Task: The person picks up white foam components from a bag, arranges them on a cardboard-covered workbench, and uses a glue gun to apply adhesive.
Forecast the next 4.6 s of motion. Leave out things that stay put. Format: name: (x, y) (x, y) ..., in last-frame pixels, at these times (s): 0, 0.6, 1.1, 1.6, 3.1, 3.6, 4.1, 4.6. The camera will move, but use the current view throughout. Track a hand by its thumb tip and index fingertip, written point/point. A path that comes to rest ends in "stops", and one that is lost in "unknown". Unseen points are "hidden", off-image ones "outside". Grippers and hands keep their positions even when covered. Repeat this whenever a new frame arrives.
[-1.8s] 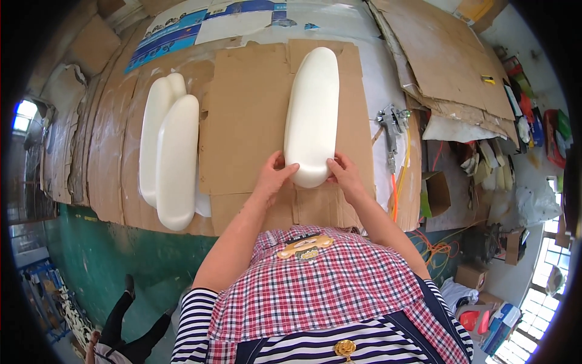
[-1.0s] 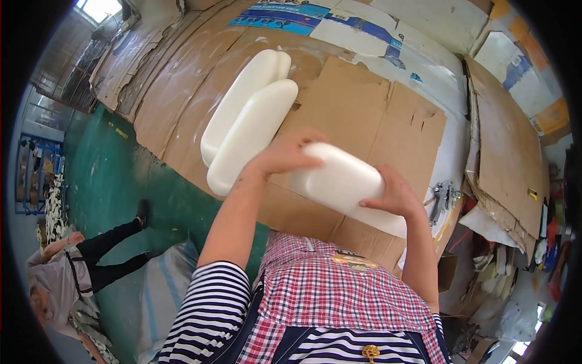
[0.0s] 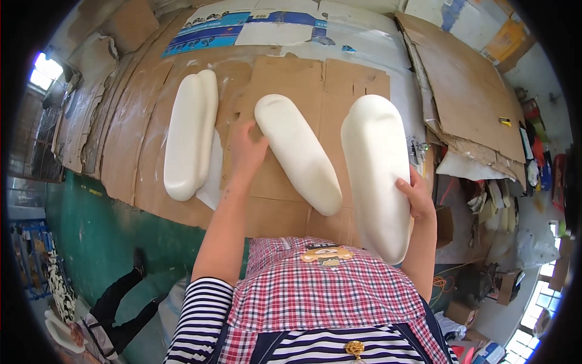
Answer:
white oblong foam piece: (377, 173) (305, 152) (320, 139) (320, 144) (307, 136) (307, 136) (307, 136) hidden
white oblong foam piece: (298, 153) (276, 140) (294, 129) hidden hidden hidden hidden hidden
white oblong foam piece: (185, 136) (185, 136) (185, 136) (185, 136) (186, 136) (267, 97) (302, 145) (315, 122)
left hand: (266, 141)/(257, 126) (283, 157)/(296, 164) (294, 148)/(300, 151) (313, 150)/(304, 145) (181, 172)/(178, 176) (199, 151)/(201, 135) (214, 87)/(204, 72) (319, 140)/(296, 125)
right hand: (397, 178)/(396, 162) (323, 137)/(326, 129) (332, 135)/(342, 124) (332, 146)/(339, 135) (357, 152)/(351, 151) (400, 133)/(391, 123) (393, 169)/(390, 151) (351, 173)/(353, 167)

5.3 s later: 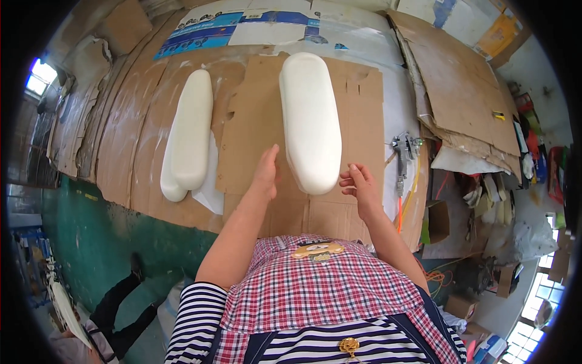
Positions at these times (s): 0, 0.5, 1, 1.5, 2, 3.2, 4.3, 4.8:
white oblong foam piece: (311, 121) (308, 127) (307, 133) stops
white oblong foam piece: (193, 129) (193, 129) (193, 129) (181, 136) (167, 116) (318, 130) (317, 135) (323, 134)
white oblong foam piece: (168, 170) (168, 170) (168, 170) (168, 170) (168, 170) (168, 170) (168, 170) (190, 140)
left hand: (278, 144)/(278, 149) (274, 146)/(291, 151) (256, 175)/(272, 179) (181, 180)/(177, 185) (163, 159)/(151, 152) (278, 141)/(281, 133) (264, 147)/(278, 152) (183, 179)/(173, 193)
right hand: (353, 166)/(348, 166) (321, 179)/(314, 179) (327, 176)/(322, 173) (344, 179)/(338, 177) (369, 156)/(364, 149) (340, 147)/(320, 162) (348, 158)/(341, 154) (370, 156)/(360, 156)

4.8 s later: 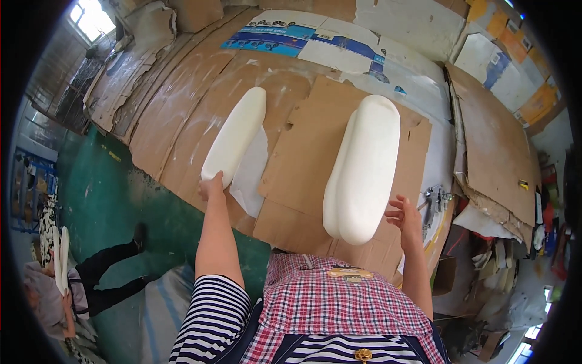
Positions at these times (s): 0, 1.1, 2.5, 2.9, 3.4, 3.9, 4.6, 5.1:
white oblong foam piece: (235, 136) (464, 170) (384, 167) (378, 168) (384, 164) (375, 162) (372, 165) (367, 170)
left hand: (218, 172)/(203, 183) (302, 163)/(300, 126) (356, 189)/(339, 161) (348, 184)/(331, 162) (354, 198)/(334, 165) (349, 197)/(331, 165) (345, 203)/(330, 168) (336, 228)/(324, 187)
right hand: (406, 198)/(396, 196) (462, 197)/(492, 178) (387, 205)/(380, 196) (380, 206)/(375, 196) (362, 221)/(368, 196) (356, 220)/(360, 196) (358, 223)/(358, 200) (351, 247)/(357, 221)

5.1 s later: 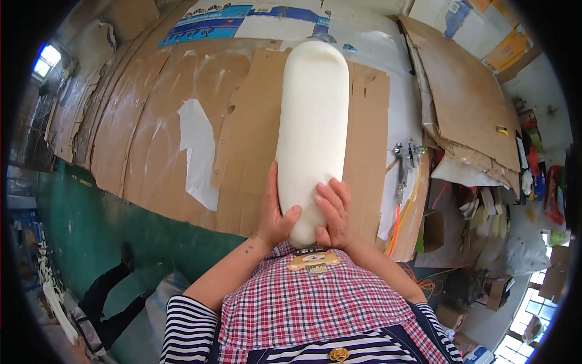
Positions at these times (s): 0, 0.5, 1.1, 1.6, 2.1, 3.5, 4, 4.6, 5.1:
left hand: (296, 207)/(275, 165) (290, 199)/(275, 161) (290, 192)/(276, 156) (290, 186)/(278, 152) (290, 153)/(284, 122) (319, 102)/(320, 88) outside outside (289, 359)/(313, 359)
right hand: (316, 226)/(316, 196) (318, 219)/(323, 186) (320, 213)/(319, 184) (321, 206)/(320, 179) (322, 189)/(323, 167) (329, 188)/(325, 167) (353, 189)/(359, 167) (342, 196)/(345, 176) (341, 195)/(344, 172)

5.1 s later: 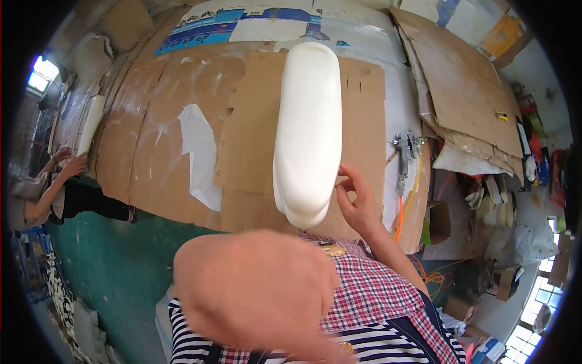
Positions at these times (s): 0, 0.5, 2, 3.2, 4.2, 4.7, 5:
left hand: (282, 344)/(304, 343) (327, 201)/(325, 157) (330, 200)/(328, 157) (329, 200)/(327, 159) (329, 203)/(327, 162) (321, 199)/(316, 156) (302, 186)/(275, 147)
right hand: (341, 189)/(343, 167) (344, 188)/(343, 169) (340, 188)/(342, 164) (339, 189)/(343, 166) (362, 185)/(365, 167) (397, 196)/(406, 184) (399, 193)/(411, 179)

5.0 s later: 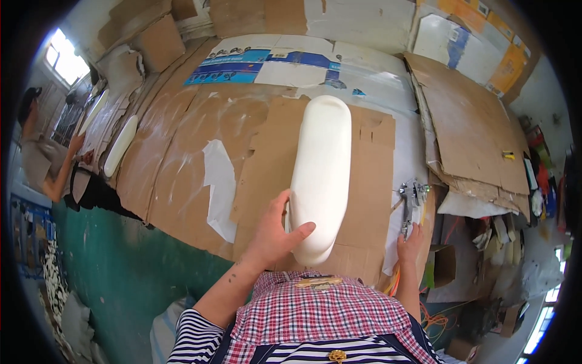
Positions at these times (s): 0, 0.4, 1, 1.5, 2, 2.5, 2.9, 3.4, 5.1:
white oblong foam piece: (322, 173) (321, 171) (234, 146) (256, 180) (236, 182) stops
metal glue spray gun: (406, 207) (408, 204) (419, 246) (206, 343) (101, 299) (124, 273) (135, 287) (154, 294) (157, 291)
left hand: (309, 227)/(288, 190) (301, 211)/(279, 190) (216, 186)/(222, 168) (250, 206)/(247, 196) (226, 238)/(228, 238) (185, 273)/(185, 275) (200, 257)/(200, 256) (201, 263)/(202, 263) (202, 262)/(203, 261)
right hand: (403, 237)/(415, 223) (404, 218)/(415, 203) (415, 258)/(417, 256) (293, 345)/(321, 309) (226, 316)/(256, 278) (204, 274)/(211, 243) (218, 286)/(226, 256) (231, 292)/(239, 264) (229, 289)/(233, 262)

